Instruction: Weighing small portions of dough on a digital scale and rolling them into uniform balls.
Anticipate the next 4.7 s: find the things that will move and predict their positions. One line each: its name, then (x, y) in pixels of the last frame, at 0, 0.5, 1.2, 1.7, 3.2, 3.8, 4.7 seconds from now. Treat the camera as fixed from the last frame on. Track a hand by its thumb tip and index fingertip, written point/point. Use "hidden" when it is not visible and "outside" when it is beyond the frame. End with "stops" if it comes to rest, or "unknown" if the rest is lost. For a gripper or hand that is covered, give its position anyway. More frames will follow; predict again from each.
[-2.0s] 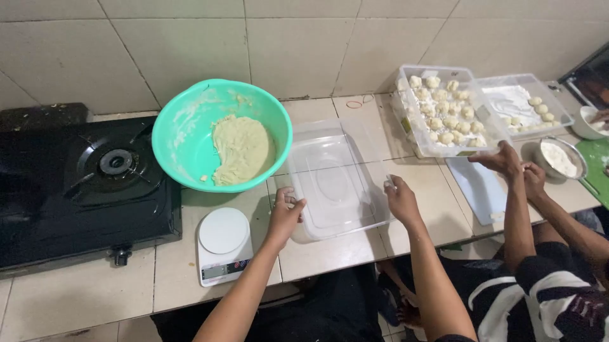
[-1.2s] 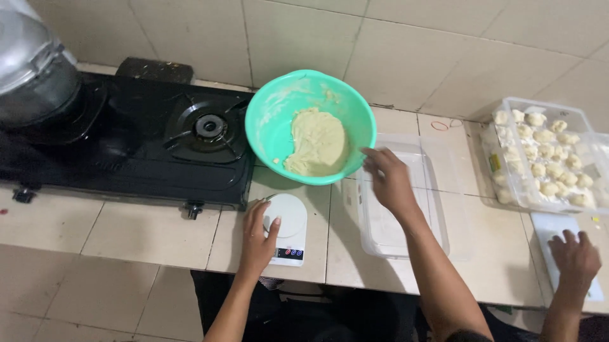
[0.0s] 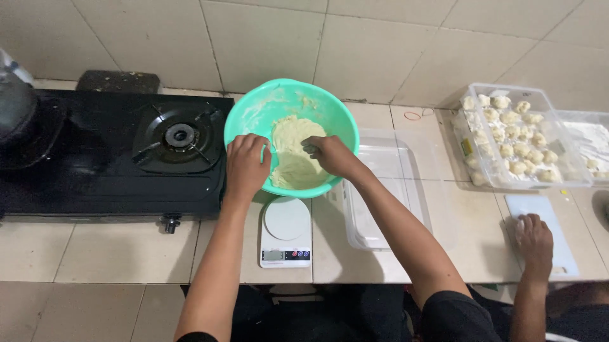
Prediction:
small dough ball: hidden hidden hidden (301, 139) (321, 122) (304, 143) (302, 143)
left hand: (267, 151)/(267, 147) (262, 151)/(262, 154) (305, 169)/(281, 141) (303, 158)/(299, 144) (300, 154)/(299, 146) (298, 137)/(297, 143) (301, 157)/(287, 124)
right hand: (311, 154)/(304, 148) (286, 176)/(284, 173) (296, 149)/(288, 142) (303, 140)/(301, 135) (314, 130)/(312, 127) (301, 140)/(311, 144) (297, 148)/(300, 140)

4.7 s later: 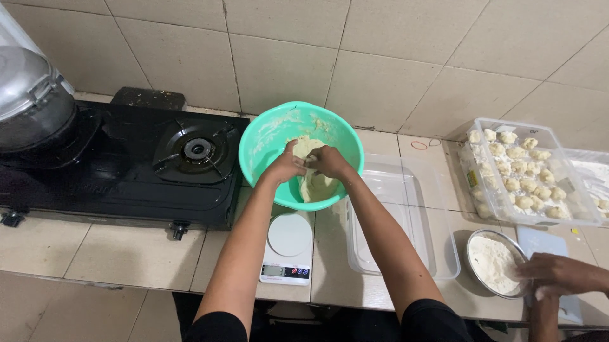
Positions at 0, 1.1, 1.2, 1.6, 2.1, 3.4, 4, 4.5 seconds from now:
small dough ball: (309, 161) (313, 162) (316, 159) (331, 149) (298, 157) (290, 194) (291, 209) (289, 231)
left hand: (308, 174)/(297, 143) (306, 174)/(302, 176) (306, 174)/(303, 173) (310, 168)/(303, 169) (291, 128)/(297, 143) (288, 168)/(290, 170) (275, 198)/(298, 194) (244, 229)/(254, 230)
right hand: (305, 165)/(308, 158) (316, 163)/(315, 159) (315, 164)/(315, 160) (327, 148)/(323, 147) (297, 164)/(291, 152) (293, 206)/(293, 178) (288, 231)/(291, 201) (288, 244)/(294, 227)

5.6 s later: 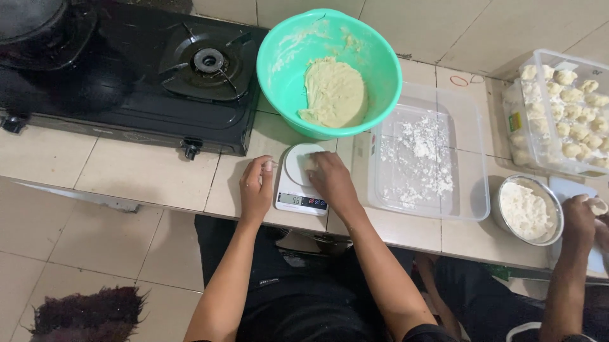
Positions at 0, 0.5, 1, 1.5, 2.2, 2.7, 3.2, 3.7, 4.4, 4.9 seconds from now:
tiny pinch of dough: hidden hidden hidden hidden hidden hidden (329, 160) (340, 175) (345, 176) (341, 170)
left hand: (268, 162)/(273, 159) (264, 162)/(271, 163) (262, 164)/(270, 163) (260, 164)/(267, 163) (272, 165)/(275, 163) (306, 177)/(308, 160) (313, 169)/(314, 167) (302, 168)/(305, 159) (253, 160)/(256, 156) (261, 162)/(262, 160)
right hand: (311, 173)/(310, 155) (324, 170)/(318, 147) (342, 158)/(344, 153) (344, 164)/(346, 159) (320, 177)/(322, 167) (313, 166)/(312, 162) (335, 159)/(325, 162) (348, 170)/(337, 179) (344, 179)/(342, 173) (339, 177)/(339, 171)

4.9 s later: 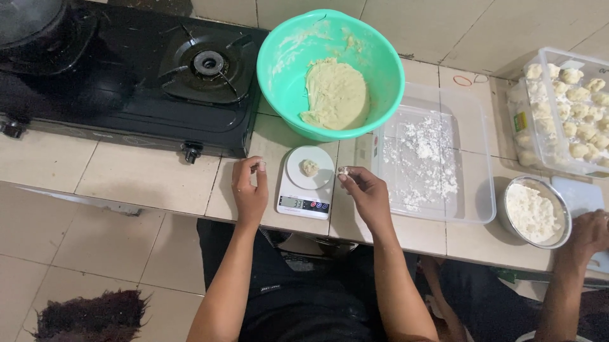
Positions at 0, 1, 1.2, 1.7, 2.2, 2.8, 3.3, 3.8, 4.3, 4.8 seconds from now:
tiny pinch of dough: (343, 172) (348, 163) (351, 167) (357, 175) (352, 180) (346, 179) (372, 108) (346, 48) hidden hidden
left hand: (261, 164)/(262, 161) (311, 172)/(312, 167) (300, 168)/(307, 153) (260, 163)/(267, 160) (261, 165)/(267, 163) (262, 166)/(268, 165) (265, 168)/(271, 166) (264, 167)/(270, 168) (296, 179)/(285, 157) (306, 165)/(303, 151)
right hand: (340, 178)/(341, 172) (344, 167)/(345, 161) (353, 171)/(352, 163) (369, 177)/(358, 170) (373, 176)/(353, 179) (345, 185)/(345, 176) (370, 111)/(376, 111) (343, 56)/(341, 44) (343, 78)/(337, 66) (338, 120)/(338, 105)

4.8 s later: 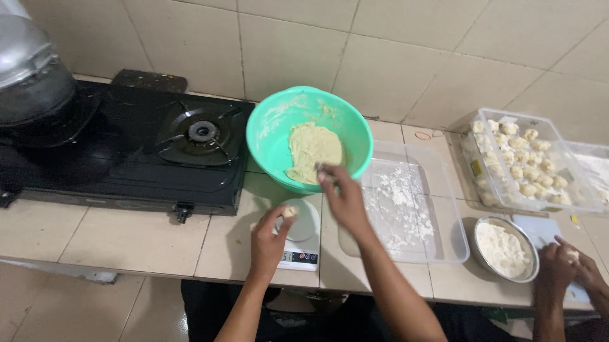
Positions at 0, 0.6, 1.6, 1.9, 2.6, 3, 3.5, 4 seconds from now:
small dough ball: (289, 212) (414, 187) (414, 164) stops
left hand: (293, 217)/(289, 205) (379, 233)/(372, 210) (374, 236)/(371, 222) (375, 232)/(373, 220) (412, 165)/(397, 174) (414, 173)/(404, 177) (395, 169)/(395, 172) (386, 175)/(383, 177)
right hand: (319, 176)/(318, 164) (410, 188)/(414, 174) (480, 236)/(491, 233) (526, 230)/(509, 229) (410, 183)/(399, 189) (427, 166)/(399, 172) (402, 186)/(409, 183) (396, 195)/(395, 193)

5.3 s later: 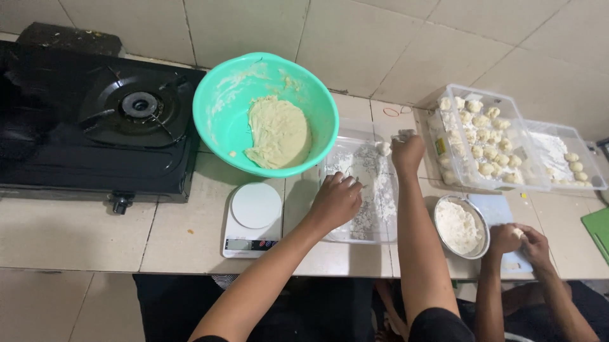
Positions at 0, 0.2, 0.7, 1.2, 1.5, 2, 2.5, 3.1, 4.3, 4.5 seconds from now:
small dough ball: hidden hidden hidden hidden hidden (274, 130) (288, 111) (295, 93) (265, 193) (255, 200)
left hand: (358, 194)/(359, 191) (346, 182)/(351, 179) (252, 118)/(250, 123) (245, 119)/(245, 121) (246, 121)/(244, 123) (275, 151)/(259, 120) (283, 131)/(276, 122) (266, 69)/(278, 72) (205, 180)/(213, 184) (208, 193)/(214, 197)
right hand: (396, 140)/(401, 133) (389, 142)/(399, 139) (337, 137)/(341, 131) (264, 146)/(259, 143) (267, 142)/(265, 141) (274, 134)/(274, 127) (284, 112)/(283, 104) (316, 102)/(306, 59) (268, 198)/(266, 188) (261, 216)/(258, 206)

